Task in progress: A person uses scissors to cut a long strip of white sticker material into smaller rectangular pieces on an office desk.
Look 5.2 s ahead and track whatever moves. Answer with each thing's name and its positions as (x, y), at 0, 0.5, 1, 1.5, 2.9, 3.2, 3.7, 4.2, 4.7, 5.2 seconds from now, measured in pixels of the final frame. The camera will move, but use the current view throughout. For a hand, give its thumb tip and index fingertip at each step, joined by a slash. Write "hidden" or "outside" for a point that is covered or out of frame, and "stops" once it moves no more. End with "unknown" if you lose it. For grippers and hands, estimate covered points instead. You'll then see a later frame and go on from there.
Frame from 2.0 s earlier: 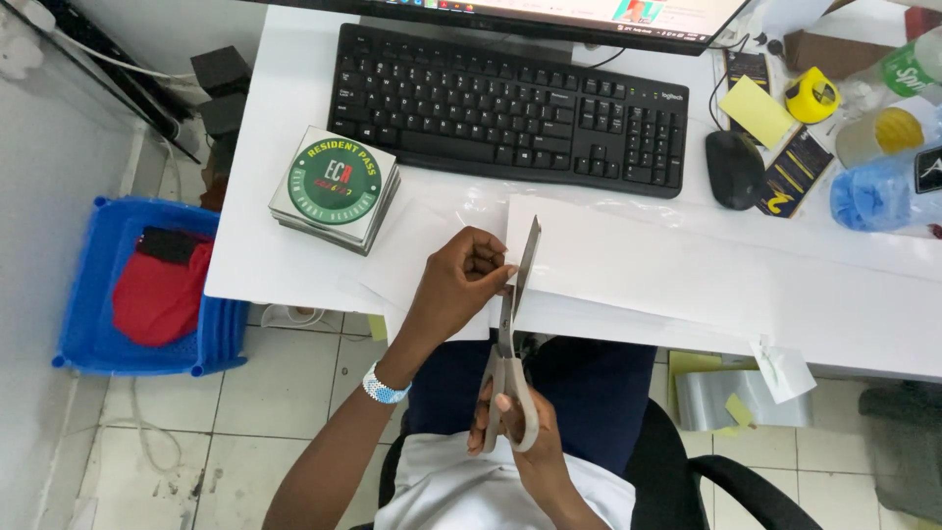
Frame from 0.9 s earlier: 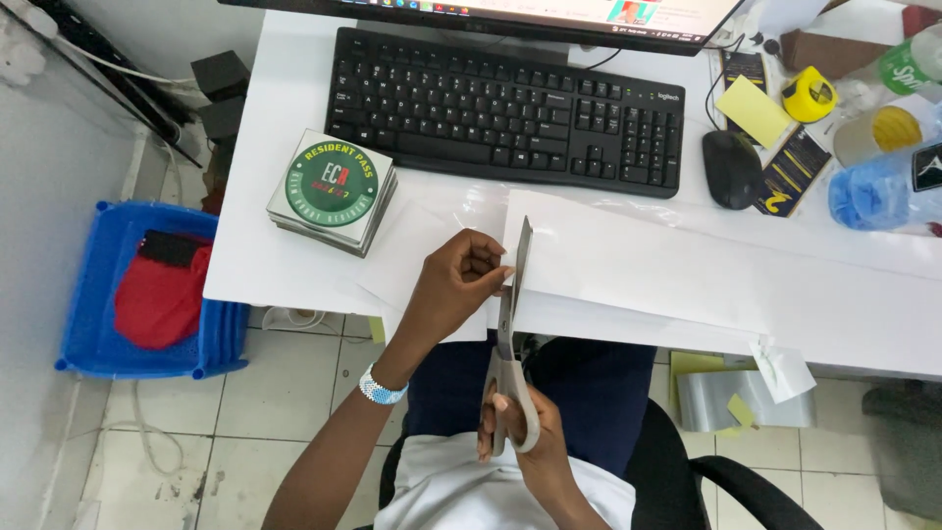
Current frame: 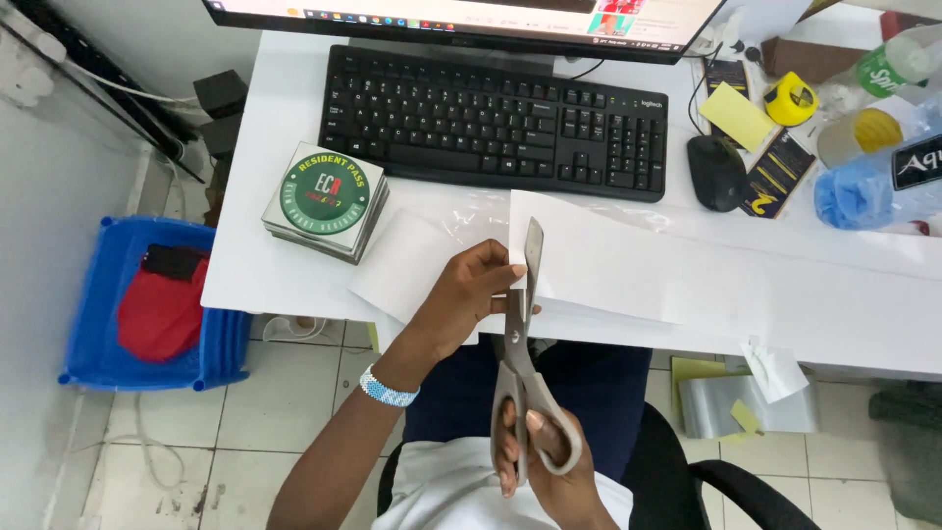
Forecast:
grey-handled scissors: (517, 342) (516, 338) (514, 311) (514, 310) (517, 305) (519, 305) (519, 304) (521, 305) (613, 296) (655, 309)
long white sticker strip: (721, 274) (721, 273) (722, 273) (718, 269) (721, 269) (720, 268) (723, 269) (729, 271) (736, 275) (742, 284)
thin white sticker sliver: hidden hidden hidden hidden hidden hidden hidden (516, 240) (529, 259) (484, 376)
left hand: (525, 267)/(507, 278) (517, 267)/(496, 288) (518, 273)/(500, 294) (514, 271)/(500, 291) (516, 274)/(493, 295) (516, 275)/(494, 296) (516, 275)/(494, 297) (515, 274)/(490, 294) (511, 301)/(531, 313) (549, 287)/(548, 285)
right hand: (528, 410)/(503, 424) (525, 399)/(499, 413) (527, 369)/(489, 377) (516, 369)/(491, 381) (532, 359)/(499, 373) (534, 351)/(503, 367) (531, 355)/(502, 369) (525, 358)/(505, 368) (617, 365)/(583, 364) (654, 378)/(620, 380)

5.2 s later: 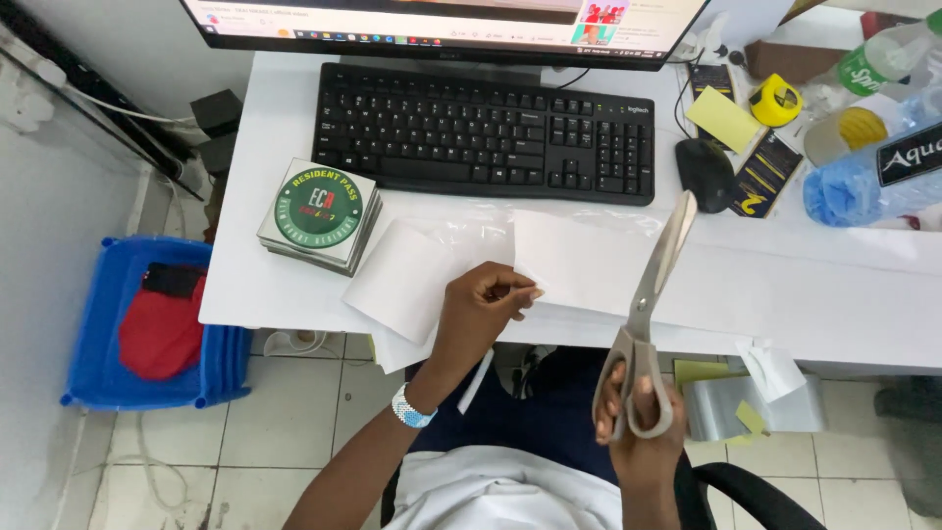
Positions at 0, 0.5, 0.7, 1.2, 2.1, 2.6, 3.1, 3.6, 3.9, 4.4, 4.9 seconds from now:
grey-handled scissors: (642, 309) (597, 404) (588, 380) (580, 357) (581, 356) (580, 356) (586, 357) (579, 360) stops
left hand: (536, 291)/(535, 289) (514, 246)/(510, 247) (515, 247)/(512, 247) (514, 252)/(508, 250) (513, 253)/(508, 252) (512, 252)/(507, 251) (567, 257)/(553, 236) (577, 269)/(568, 294) (572, 271)/(563, 295) (570, 273)/(556, 297) (569, 279)/(572, 292)
right hand: (643, 378)/(611, 381) (621, 465)/(599, 482) (598, 434)/(584, 454) (593, 409)/(572, 428) (596, 407)/(568, 423) (597, 406)/(570, 423) (603, 414)/(579, 428) (593, 418)/(565, 432) (583, 422)/(559, 430) (581, 425)/(559, 431) (582, 430)/(564, 434)

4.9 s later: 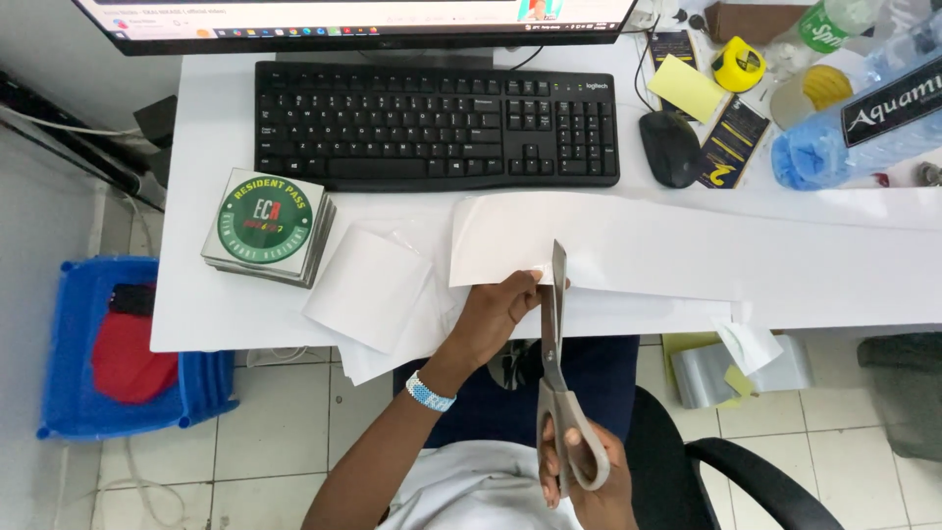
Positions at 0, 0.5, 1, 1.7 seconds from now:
grey-handled scissors: (552, 361) (551, 361) (550, 366) (554, 333)
left hand: (536, 276)/(539, 290) (536, 275)/(555, 278) (539, 278)/(557, 279) (539, 279)/(499, 312)
right hand: (562, 428)/(544, 433) (562, 428)/(545, 434) (560, 431)/(541, 435) (571, 384)/(542, 400)

